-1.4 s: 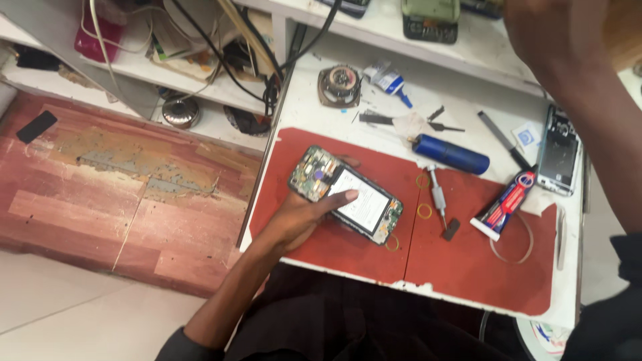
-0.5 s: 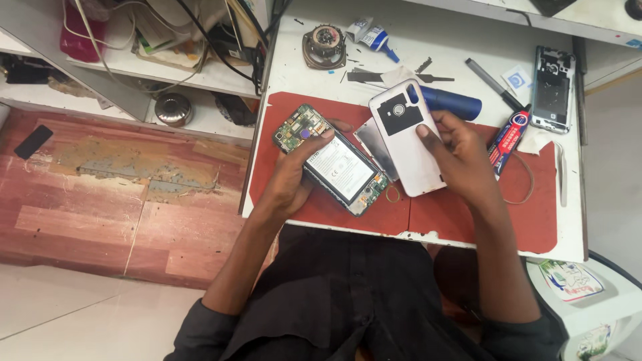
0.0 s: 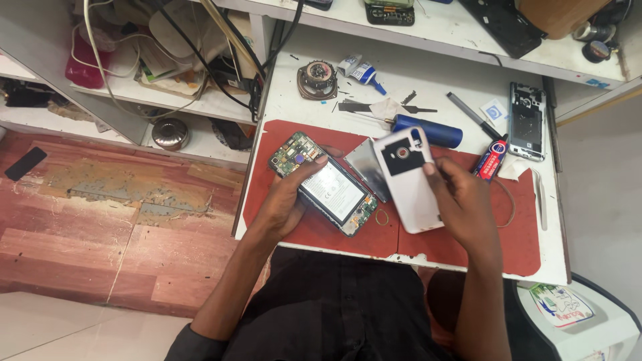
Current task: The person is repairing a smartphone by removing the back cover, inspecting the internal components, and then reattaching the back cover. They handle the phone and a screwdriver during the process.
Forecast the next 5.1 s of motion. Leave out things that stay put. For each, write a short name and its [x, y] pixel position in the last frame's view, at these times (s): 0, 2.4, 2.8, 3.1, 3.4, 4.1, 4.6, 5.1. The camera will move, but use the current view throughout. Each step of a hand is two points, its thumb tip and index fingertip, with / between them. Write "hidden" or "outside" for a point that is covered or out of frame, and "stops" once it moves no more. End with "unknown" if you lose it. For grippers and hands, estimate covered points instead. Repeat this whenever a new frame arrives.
opened smartphone body: [323, 183] [323, 164] [324, 165] [325, 166] [326, 168] [341, 163] [368, 193] [365, 207]
purple-pink back cover with white inside: [412, 180] [410, 212] stops
silver metal shield plate: [367, 168] [378, 155] stops
black plastic motherboard cover: hidden hidden hidden [398, 145] [394, 173] [434, 129] [442, 156] [373, 166]
left hand: [322, 161]/[334, 153] [319, 143]/[331, 141] [318, 148]/[328, 143] [318, 146]/[331, 142] [319, 145]/[332, 143] [309, 112]/[358, 132] [340, 128]/[391, 121] [344, 147]/[384, 158]

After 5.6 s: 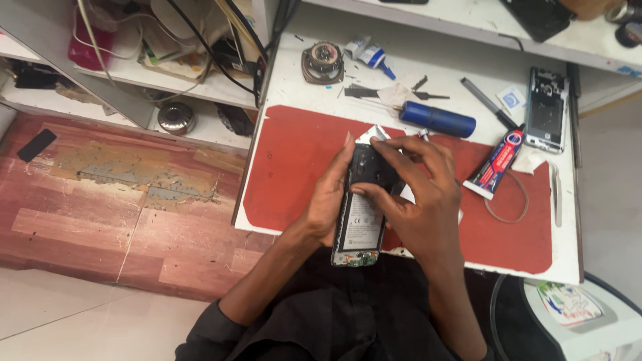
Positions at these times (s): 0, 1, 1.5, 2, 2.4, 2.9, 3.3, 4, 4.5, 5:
opened smartphone body: [363, 204] [360, 211] [366, 210] [367, 213] [397, 192] [401, 199] [384, 199] [381, 206] [365, 216] [371, 190]
black plastic motherboard cover: [372, 166] [369, 166] [379, 170] [381, 170] [403, 184] [401, 199] [384, 199] [381, 207] [366, 222] [372, 190]
left hand: [344, 138]/[391, 158] [375, 166]/[390, 161] [393, 185]/[399, 143] [386, 189]/[401, 143] [409, 204]/[412, 136] [390, 214]/[402, 178] [360, 197]/[379, 185] [392, 229]/[372, 195] [398, 221]/[363, 208] [394, 197]/[365, 177]
right hand: [355, 190]/[378, 142] [382, 176]/[384, 144] [398, 169]/[403, 147] [405, 172]/[408, 155] [423, 178]/[416, 157] [421, 188]/[423, 178] [415, 207]/[405, 182] [410, 209]/[399, 194] [403, 214]/[388, 205] [389, 202]/[378, 170]

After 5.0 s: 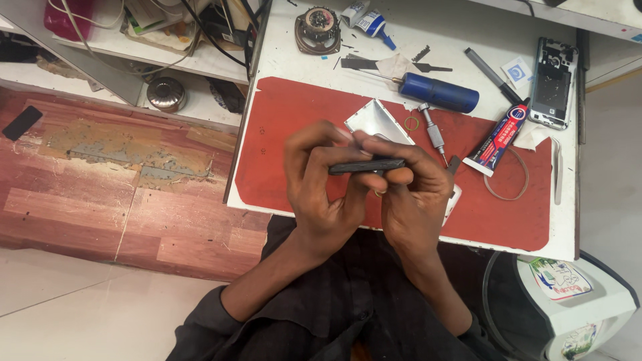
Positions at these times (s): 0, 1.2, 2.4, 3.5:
opened smartphone body: [365, 166] [338, 123] [356, 112] [373, 144]
black plastic motherboard cover: [366, 166] [350, 109] [365, 102] [386, 132]
left hand: [389, 174]/[359, 152] [370, 126]/[351, 86] [393, 122]/[374, 84] [351, 131]/[361, 109]
right hand: [384, 179]/[374, 146] [352, 156]/[348, 124] [366, 152]/[361, 132] [411, 139]/[392, 129]

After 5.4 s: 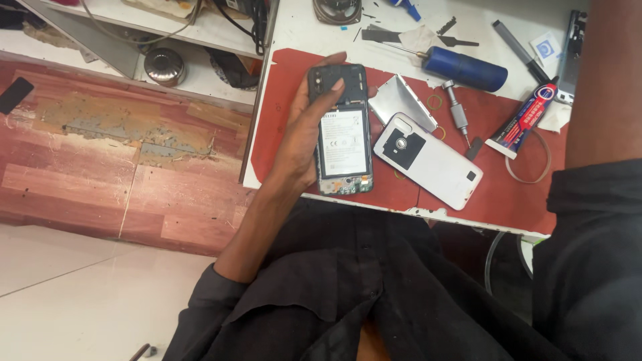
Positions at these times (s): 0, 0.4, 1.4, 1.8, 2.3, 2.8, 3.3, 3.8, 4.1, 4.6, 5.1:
opened smartphone body: [341, 129] [342, 116] [346, 134] [345, 135] [346, 134] [342, 130] [341, 130] [342, 127] [341, 132] [348, 131] [349, 130]
purple-pink back cover with white inside: [427, 161] [427, 161] [427, 161] [427, 161] [427, 161] [432, 157] [529, 126] [477, 119] [379, 121] [475, 125] [462, 115]
black plastic motherboard cover: [337, 84] [335, 70] [339, 86] [338, 88] [339, 87] [331, 82] [329, 83] [332, 80] [330, 89] [337, 85] [339, 85]
left hand: [337, 83]/[342, 57] [337, 70]/[340, 43] [344, 85]/[343, 59] [345, 87]/[343, 60] [345, 85]/[344, 59] [334, 82]/[334, 57] [330, 84]/[332, 56] [290, 72]/[341, 52] [303, 81]/[351, 53] [298, 80]/[346, 59] [303, 78]/[348, 58]

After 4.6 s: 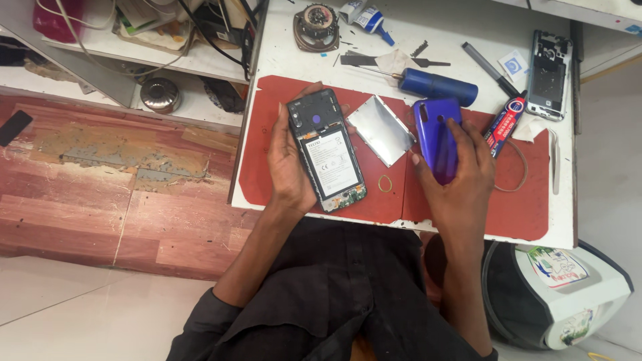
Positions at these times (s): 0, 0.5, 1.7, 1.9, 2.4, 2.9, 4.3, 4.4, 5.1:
purple-pink back cover with white inside: [439, 140] [428, 132] [432, 143] stops
silver metal shield plate: [381, 130] [381, 130] [382, 136] [389, 139] [344, 147] [324, 150] [331, 156] stops
left hand: [279, 107]/[322, 87] [283, 105]/[324, 86] [274, 102]/[316, 82] [275, 102]/[318, 82] [278, 100]/[321, 81] [278, 101]/[320, 83] [300, 107]/[323, 86] [305, 111]/[322, 86] [314, 123]/[324, 89]
right hand: [410, 156]/[455, 115] [402, 153]/[438, 117] [399, 138]/[416, 134] [406, 142]/[413, 138] [349, 172]/[351, 167] [325, 184]/[320, 172] [316, 213]/[316, 162] [316, 214]/[317, 159] [319, 216]/[315, 148]

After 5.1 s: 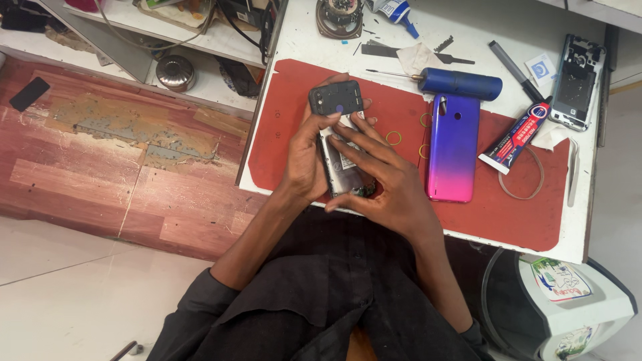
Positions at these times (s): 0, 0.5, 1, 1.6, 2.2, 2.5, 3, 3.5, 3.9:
opened smartphone body: [343, 140] [340, 139] [336, 138] [333, 139] [332, 141] [333, 141] [332, 140] [328, 143] [323, 142]
purple-pink back cover with white inside: [453, 148] [453, 148] [453, 148] [448, 139] [446, 139] [448, 141] [446, 143] [362, 139] [327, 136]
silver metal shield plate: [347, 153] [344, 150] [341, 150] [338, 151] [338, 152] [337, 152] [335, 152] [330, 154] hidden
black plastic motherboard cover: [336, 99] [330, 97] [326, 98] [323, 98] [322, 99] [324, 100] [321, 100] [316, 102] hidden
left hand: [330, 115]/[342, 81] [330, 114]/[334, 76] [345, 113]/[333, 75] [349, 116]/[331, 76] [340, 107]/[329, 74] [293, 92]/[328, 77] [281, 93]/[327, 77] stops
right hand: [327, 210]/[329, 141] [331, 188]/[348, 132] [330, 184]/[363, 136] [404, 157]/[462, 121] [415, 155]/[470, 115] [411, 159]/[473, 113] [418, 155]/[476, 124] [344, 171]/[398, 108] [318, 169]/[359, 110]

